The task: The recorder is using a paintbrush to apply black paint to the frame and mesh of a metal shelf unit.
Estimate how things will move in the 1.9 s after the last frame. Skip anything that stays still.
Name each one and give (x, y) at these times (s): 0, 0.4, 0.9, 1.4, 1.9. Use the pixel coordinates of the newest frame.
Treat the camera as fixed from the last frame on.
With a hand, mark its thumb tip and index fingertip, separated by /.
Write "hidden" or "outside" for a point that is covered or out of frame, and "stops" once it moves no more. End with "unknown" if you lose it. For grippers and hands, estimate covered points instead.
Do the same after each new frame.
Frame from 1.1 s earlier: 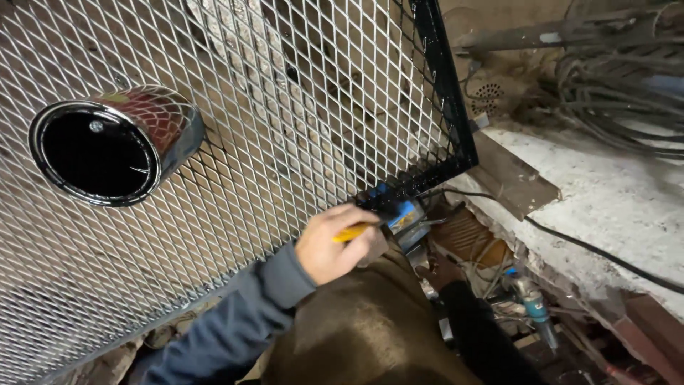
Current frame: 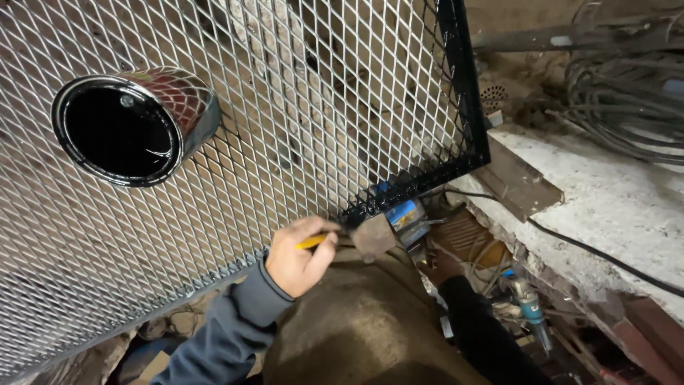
yellow-handled paintbrush: (324, 237) (350, 232) (347, 251) (93, 200) (40, 57)
left hand: (328, 237)/(331, 229) (358, 232)/(361, 219) (357, 260)/(357, 250) (100, 209)/(72, 199) (72, 58)/(45, 38)
right hand: (417, 266)/(430, 250) (417, 266)/(432, 239) (408, 268)/(419, 253) (399, 255)/(412, 245) (391, 262)/(406, 255)

